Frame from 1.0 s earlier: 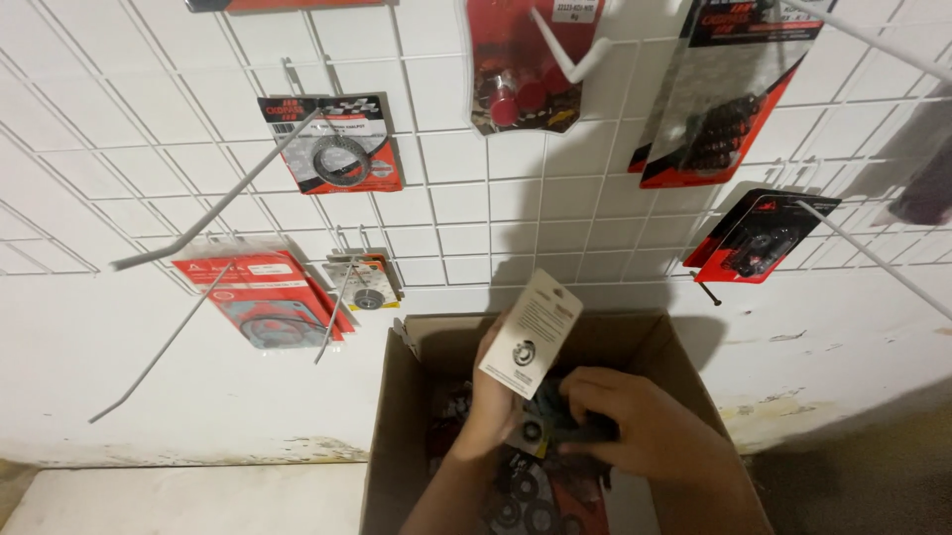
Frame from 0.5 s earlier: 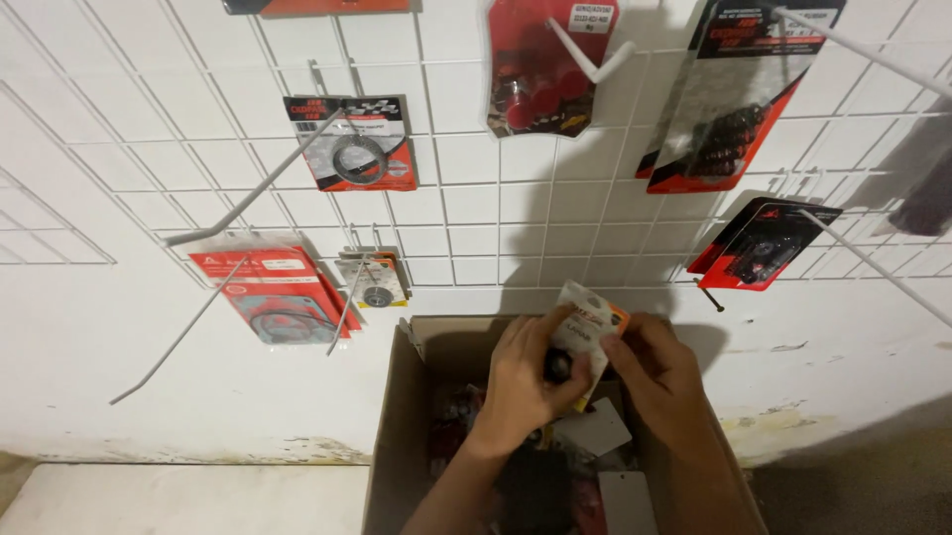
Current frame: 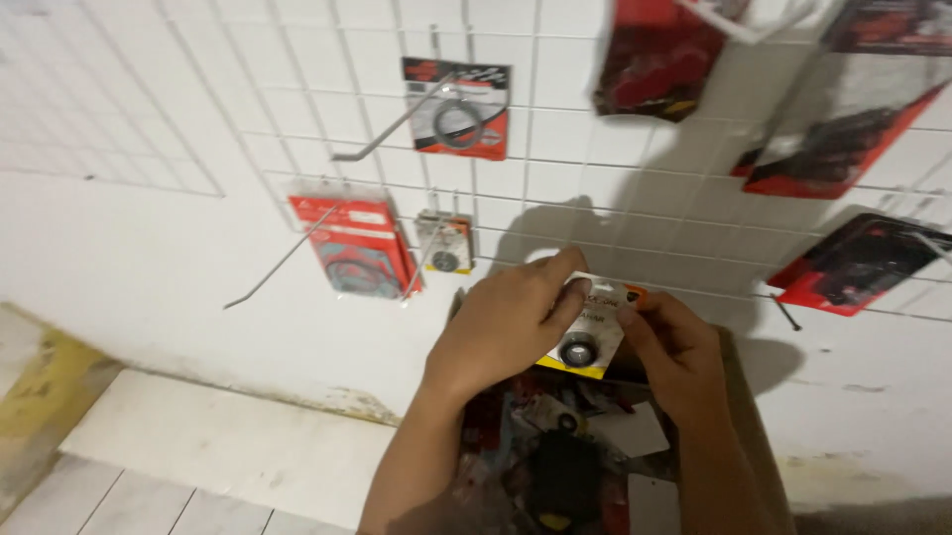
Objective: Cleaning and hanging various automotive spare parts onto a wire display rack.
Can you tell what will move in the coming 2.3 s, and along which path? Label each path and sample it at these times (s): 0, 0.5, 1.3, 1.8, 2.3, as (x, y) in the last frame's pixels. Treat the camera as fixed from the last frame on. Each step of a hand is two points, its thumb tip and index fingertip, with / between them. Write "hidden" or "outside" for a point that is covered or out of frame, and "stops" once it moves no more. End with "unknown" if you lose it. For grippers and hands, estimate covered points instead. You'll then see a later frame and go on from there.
small white and yellow carded bearing pack: (588, 330) (432, 352) (392, 333) (422, 278) (431, 252)
left hand: (575, 294)/(577, 271) (408, 327)/(402, 326) (369, 298)/(373, 299) (396, 252)/(399, 253) (408, 233)/(408, 233)
right hand: (625, 317)/(624, 320) (461, 343)/(466, 327) (420, 319)/(423, 312) (442, 268)/(449, 262) (452, 248)/(457, 244)

